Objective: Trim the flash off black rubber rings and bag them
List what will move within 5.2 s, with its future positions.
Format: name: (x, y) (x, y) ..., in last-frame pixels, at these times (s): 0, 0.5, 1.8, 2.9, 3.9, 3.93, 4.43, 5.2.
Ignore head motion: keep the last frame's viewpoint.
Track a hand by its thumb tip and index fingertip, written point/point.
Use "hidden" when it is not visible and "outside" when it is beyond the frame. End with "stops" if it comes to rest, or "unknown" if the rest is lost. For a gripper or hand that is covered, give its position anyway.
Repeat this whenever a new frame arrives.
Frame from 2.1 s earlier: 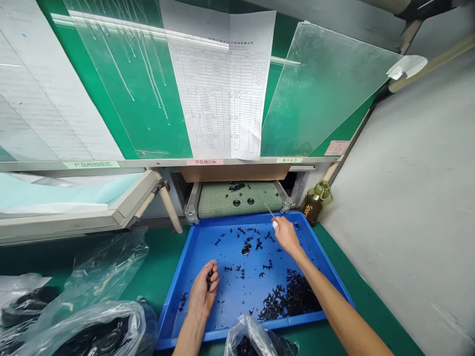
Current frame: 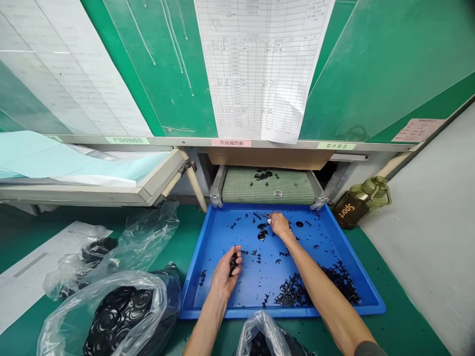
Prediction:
thin white-handled trimming knife: (298, 246) (266, 233) (277, 278) (293, 270) (277, 268) (277, 268) (280, 268) hidden
small handful of black rubber rings: (233, 262) (241, 266) (246, 257) (240, 264) (241, 258) (241, 257) (243, 259) (251, 264)
left hand: (236, 248)/(239, 249) (244, 250)/(248, 255) (246, 251)/(252, 249) (245, 252)/(248, 251) (244, 251)/(247, 249) (245, 252)/(247, 249) (249, 256)/(253, 252) (259, 264)/(261, 258)
right hand: (272, 221)/(269, 221) (253, 252)/(252, 247) (264, 265)/(252, 253) (268, 228)/(261, 226) (264, 262)/(251, 254) (264, 262)/(252, 253) (263, 263)/(253, 258) (270, 263)/(259, 256)

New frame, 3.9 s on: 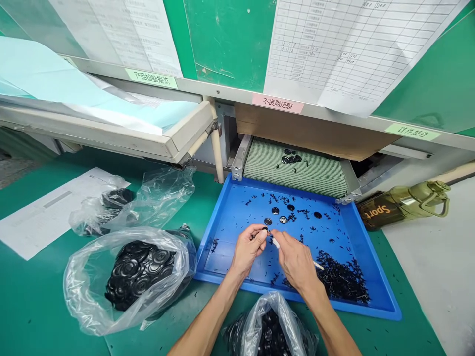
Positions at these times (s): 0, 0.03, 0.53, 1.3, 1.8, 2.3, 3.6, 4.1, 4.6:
thin white-handled trimming knife: (297, 253) (297, 253) (301, 255) hidden hidden outside hidden hidden hidden
small handful of black rubber rings: (260, 235) (261, 235) (263, 238) (271, 244) (256, 272) outside hidden hidden hidden
left hand: (267, 231)/(267, 228) (267, 231)/(267, 228) (271, 236)/(274, 233) (281, 246)/(282, 241) (266, 259)/(267, 259) outside (286, 187)/(291, 184) (302, 151)/(303, 152) (320, 270)/(310, 252)
right hand: (283, 245)/(270, 233) (284, 245)/(270, 233) (283, 245)/(272, 238) (293, 248)/(281, 238) (364, 333)/(345, 305) outside unknown

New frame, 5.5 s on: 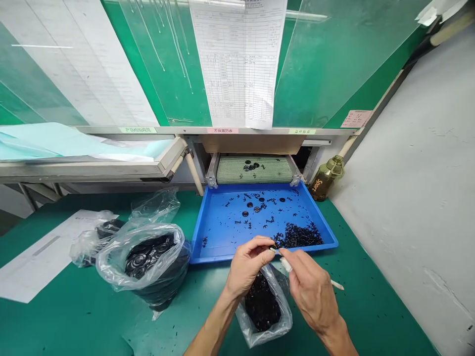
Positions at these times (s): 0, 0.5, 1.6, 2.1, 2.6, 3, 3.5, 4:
thin white-handled trimming knife: (312, 271) (296, 264) (248, 211) hidden hidden hidden hidden hidden
black rubber ring: (271, 249) (262, 245) (241, 219) (238, 221) (236, 221) (230, 218) (223, 218) (227, 215)
left hand: (274, 254)/(274, 244) (268, 248)/(271, 243) (242, 223)/(246, 219) (239, 223)/(238, 219) (237, 222)/(238, 219) (232, 219)/(231, 218) (226, 215)/(228, 215) (226, 214)/(230, 213)
right hand: (295, 266)/(279, 251) (286, 261)/(273, 247) (253, 213)/(252, 219) (244, 210)/(245, 211) (251, 206)/(248, 207) (248, 175)/(247, 169) (244, 173)/(239, 173) (238, 216)/(227, 209)

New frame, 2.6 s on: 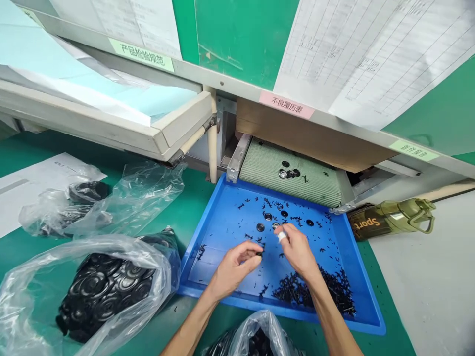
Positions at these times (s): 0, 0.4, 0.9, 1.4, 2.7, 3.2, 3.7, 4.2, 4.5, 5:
thin white-handled trimming knife: hidden hidden hidden hidden hidden (333, 298) outside outside outside outside
black rubber ring: (258, 254) (249, 244) (239, 240) (247, 239) (247, 241) (247, 248) (251, 278) outside hidden hidden
left hand: (261, 258)/(261, 251) (252, 246)/(251, 244) (244, 236)/(247, 236) (248, 240)/(250, 235) (253, 246)/(255, 242) (246, 251)/(251, 245) (252, 274)/(253, 265) outside/(264, 355) outside outside
right hand: (282, 232)/(275, 230) (288, 183)/(286, 172) (283, 177)/(275, 174) (263, 247)/(250, 230) (263, 249)/(256, 253) (310, 284)/(301, 276) outside/(324, 352) outside/(330, 355) outside (351, 325)/(336, 304)

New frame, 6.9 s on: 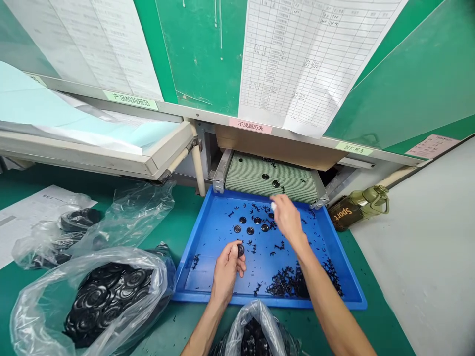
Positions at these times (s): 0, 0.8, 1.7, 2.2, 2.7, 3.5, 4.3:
stack of black rubber rings: (240, 250) (251, 257) (236, 261) (246, 254) (240, 260) (252, 262) (248, 264)
black rubber ring: (265, 227) (265, 227) (265, 227) (265, 227) (265, 227) (255, 259) hidden
left hand: (238, 245)/(242, 243) (251, 253)/(251, 256) (238, 244)/(240, 243) (245, 247)/(246, 253) (246, 247)/(244, 251) (255, 255)/(253, 259) (252, 250)/(252, 254)
right hand: (275, 208)/(266, 201) (256, 260)/(246, 253) (266, 201)/(261, 202) (256, 241)/(247, 243) (277, 215)/(270, 208) (256, 256)/(250, 254) (268, 251)/(262, 250)

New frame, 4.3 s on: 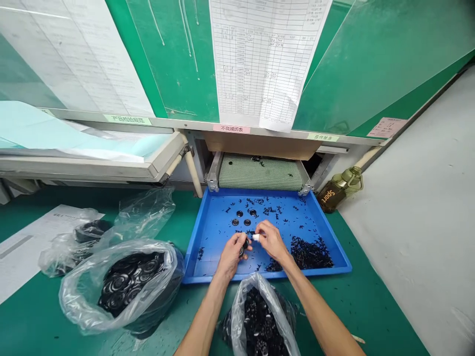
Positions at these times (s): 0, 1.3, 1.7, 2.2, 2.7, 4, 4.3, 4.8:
stack of black rubber rings: (243, 246) (241, 240) (237, 242) (241, 244) (247, 247) (239, 252) (241, 243) (227, 245)
black rubber ring: (252, 213) (252, 213) (253, 211) (245, 239) hidden hidden hidden hidden
black rubber ring: (247, 222) (247, 222) (247, 222) (247, 222) (247, 222) (244, 239) (243, 238) hidden
left hand: (245, 234)/(247, 239) (240, 233)/(241, 241) (235, 230)/(239, 235) (243, 236)/(245, 239) (247, 239)/(248, 248) (245, 235)/(244, 240) (240, 235)/(240, 240) (226, 229)/(229, 234)
right hand: (262, 235)/(256, 235) (250, 229)/(244, 231) (258, 213)/(252, 211) (251, 243)/(241, 241) (253, 239)/(248, 244) (249, 241)/(241, 237) (250, 231)/(242, 233) (245, 217)/(240, 214)

